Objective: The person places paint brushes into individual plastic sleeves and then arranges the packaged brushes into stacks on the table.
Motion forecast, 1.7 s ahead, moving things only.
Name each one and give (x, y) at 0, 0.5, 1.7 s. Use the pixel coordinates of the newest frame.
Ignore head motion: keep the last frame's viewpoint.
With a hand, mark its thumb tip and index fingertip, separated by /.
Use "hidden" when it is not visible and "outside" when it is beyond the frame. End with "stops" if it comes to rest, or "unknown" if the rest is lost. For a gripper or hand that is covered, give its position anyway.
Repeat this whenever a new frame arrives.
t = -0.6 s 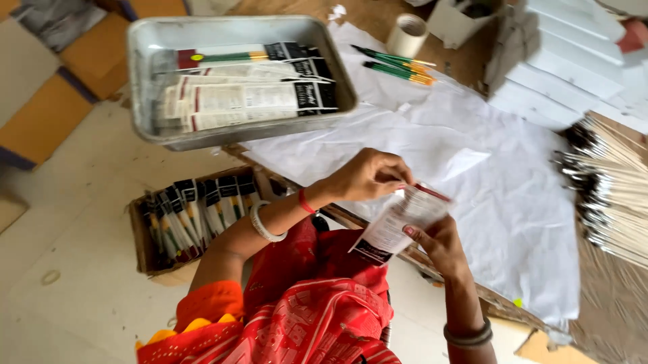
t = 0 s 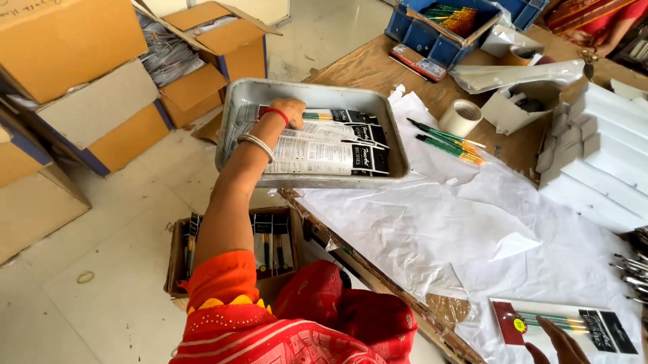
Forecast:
plastic sleeve of green paint brushes: (318, 116) (319, 118) (449, 305)
left hand: (294, 122)/(297, 116) (303, 118)/(299, 115) (472, 300)/(490, 281)
right hand: (526, 352)/(539, 325) (449, 322)/(452, 299) (433, 324)/(438, 312)

